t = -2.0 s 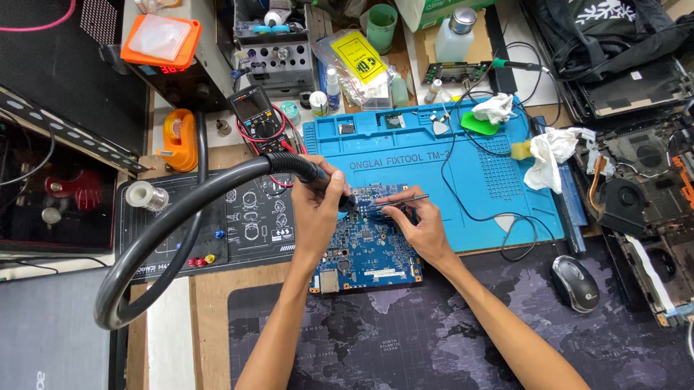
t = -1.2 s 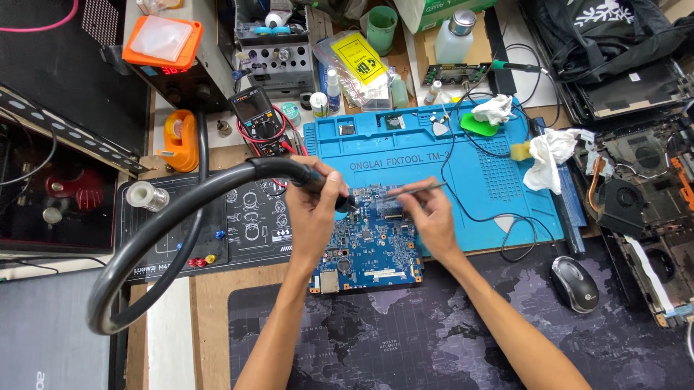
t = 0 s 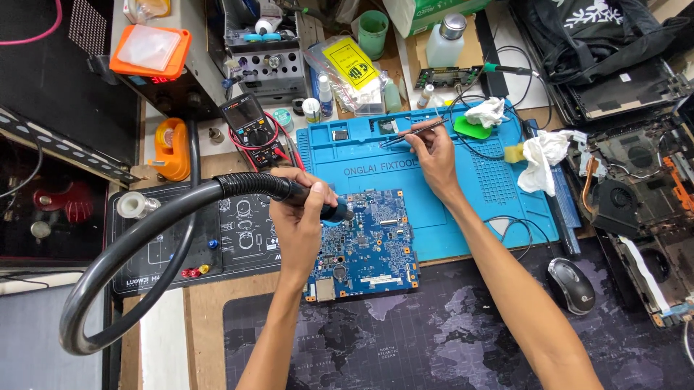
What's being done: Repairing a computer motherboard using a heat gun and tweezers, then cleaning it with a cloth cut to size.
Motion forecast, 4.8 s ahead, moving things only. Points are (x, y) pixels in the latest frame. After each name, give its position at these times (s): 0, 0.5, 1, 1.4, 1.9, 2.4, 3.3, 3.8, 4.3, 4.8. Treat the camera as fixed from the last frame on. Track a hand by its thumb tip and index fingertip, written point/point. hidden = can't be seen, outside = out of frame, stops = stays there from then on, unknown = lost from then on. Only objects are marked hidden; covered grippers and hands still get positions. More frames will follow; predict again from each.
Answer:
black heat gun with hose: (308, 199) (298, 212) (311, 224) (301, 250) (284, 227) (207, 240) (72, 173) (94, 103) (95, 75) (103, 79)
metal tweezers: (413, 132) (430, 163) (421, 188) stops
left hand: (321, 179)/(309, 186) (290, 194)/(288, 198) (305, 222)/(318, 207) (305, 264)/(284, 225) (283, 334)/(279, 349) (164, 292)/(162, 258) (75, 235)/(51, 236) (106, 145)/(119, 161) (107, 105)/(100, 111) (171, 151)/(146, 130)
right hand: (406, 134)/(411, 128) (425, 159)/(425, 155) (363, 264)/(355, 265) (309, 266)/(283, 264) (280, 244)/(267, 231) (214, 296)/(192, 279) (256, 325)/(228, 340) (238, 324)/(221, 322) (231, 329)/(213, 311) (228, 330)/(215, 313)

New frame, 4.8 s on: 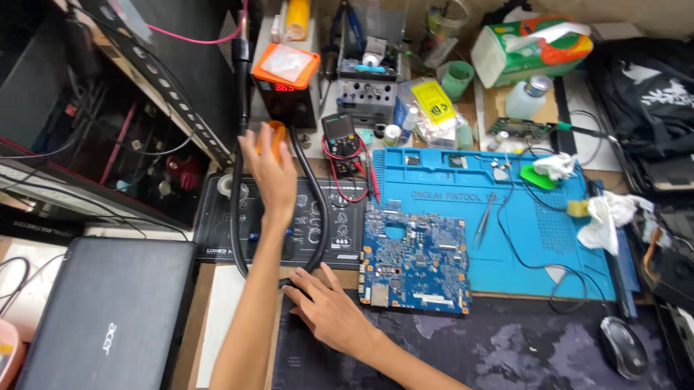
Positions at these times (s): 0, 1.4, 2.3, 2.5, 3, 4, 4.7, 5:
metal tweezers: (484, 220) (496, 211) (402, 96) (398, 99) hidden hidden hidden hidden
white cleaning cloth: (605, 222) (605, 222) (605, 222) (605, 222) (605, 222) (620, 208) (523, 233) (511, 223)
left hand: (280, 145)/(266, 125) (348, 215)/(356, 206) (353, 216)/(359, 206) (352, 215)/(359, 206) (355, 215)/(361, 207) (363, 216)/(370, 214) (533, 239)/(521, 206) (497, 213)/(492, 226)
right hand: (294, 308)/(286, 290) (506, 213)/(493, 212) (403, 95)/(407, 94) (393, 100)/(394, 97) (392, 122)/(404, 99) (580, 217)/(591, 213) (528, 220)/(530, 203) (538, 205)/(536, 198)

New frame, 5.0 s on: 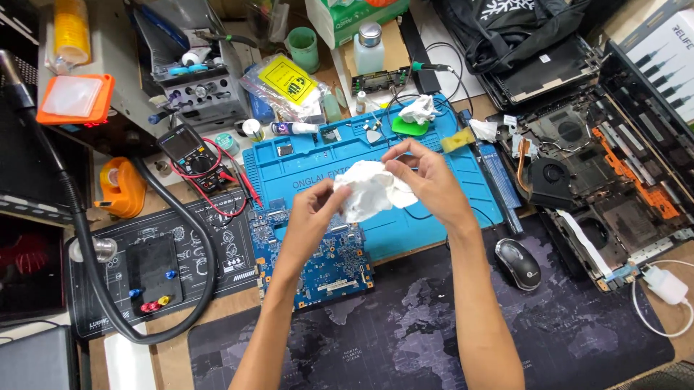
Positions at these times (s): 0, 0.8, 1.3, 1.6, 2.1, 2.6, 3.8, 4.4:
white cleaning cloth: (371, 190) (297, 222) (301, 239) (296, 230) (288, 234) (288, 234) (289, 234) (264, 240)
left hand: (350, 187)/(353, 200) (264, 208)/(255, 195) (289, 206)/(291, 210) (272, 209)/(273, 216) (248, 206)/(266, 220) (231, 219)/(255, 231) (262, 244)/(260, 228) (225, 241)/(240, 242)
right hand: (385, 165)/(384, 158) (343, 197)/(334, 189) (300, 235)/(302, 211) (332, 176)/(317, 194) (322, 195)/(315, 189) (341, 180)/(331, 174) (323, 187)/(315, 202) (289, 188)/(296, 180)

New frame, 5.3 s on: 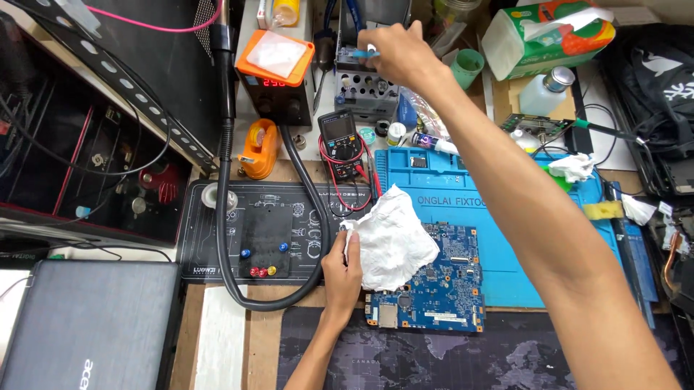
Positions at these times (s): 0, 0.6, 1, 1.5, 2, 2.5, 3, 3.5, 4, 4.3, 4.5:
white cleaning cloth: (391, 239) (381, 244) (375, 228) (426, 253) (422, 264) (423, 267) (437, 279) (439, 275) (439, 282) (438, 278) (431, 278)
blue-handled scissors: (363, 54) (495, 213) (481, 336) (464, 364) (447, 343) (440, 333) (449, 341) (440, 332) (446, 335) (446, 336) (451, 343)
left hand: (355, 240)/(348, 226) (357, 235)/(351, 222) (341, 230)/(356, 207) (388, 243)/(406, 223) (390, 248)/(410, 236) (436, 300)/(408, 259) (452, 318)/(445, 290) (449, 318)/(442, 295) (451, 328)/(438, 287) (446, 325)/(426, 273) (445, 324)/(425, 276)
right hand: (369, 63)/(362, 52) (496, 226)/(492, 216) (489, 361)/(474, 324) outside/(452, 363) (443, 385)/(443, 352) (436, 363)/(437, 351) (446, 380)/(436, 342) (431, 368)/(435, 350) (438, 374)/(426, 343) (437, 374)/(427, 342) (449, 384)/(428, 347)

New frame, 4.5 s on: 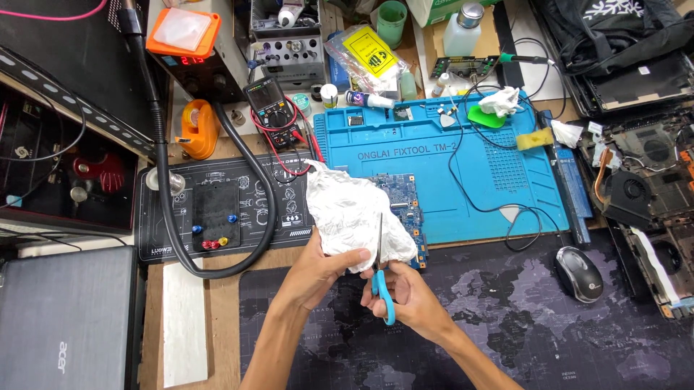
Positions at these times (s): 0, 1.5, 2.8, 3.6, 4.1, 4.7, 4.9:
left hand: (367, 254)/(356, 218) (367, 255)/(349, 208) (364, 230)/(354, 232) (367, 233)/(365, 221) (363, 229)/(354, 205) (365, 227)/(364, 222) (368, 228)/(364, 232)
right hand: (371, 303)/(363, 280) (370, 294)/(371, 276) (357, 296)/(368, 280) (367, 295)/(366, 272) (361, 294)/(370, 282) (368, 300)/(365, 279) (368, 296)/(363, 277)

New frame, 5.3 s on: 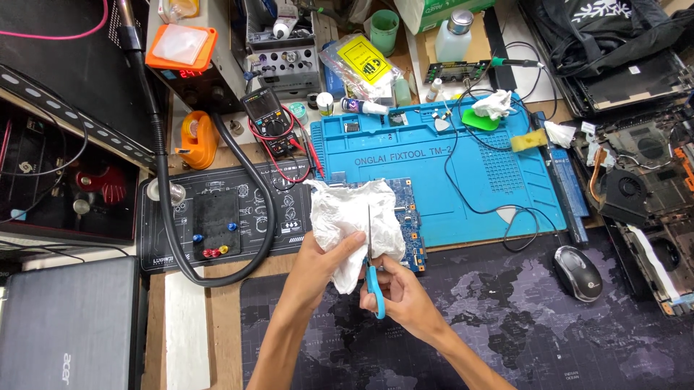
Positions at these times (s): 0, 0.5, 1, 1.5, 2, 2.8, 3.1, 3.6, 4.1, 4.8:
left hand: (364, 235)/(361, 237) (363, 233)/(361, 229) (361, 232)/(360, 229) (363, 237)/(359, 239) (360, 236)/(355, 214) (358, 229)/(358, 223) (359, 228)/(360, 224) (360, 227)/(356, 233) stops

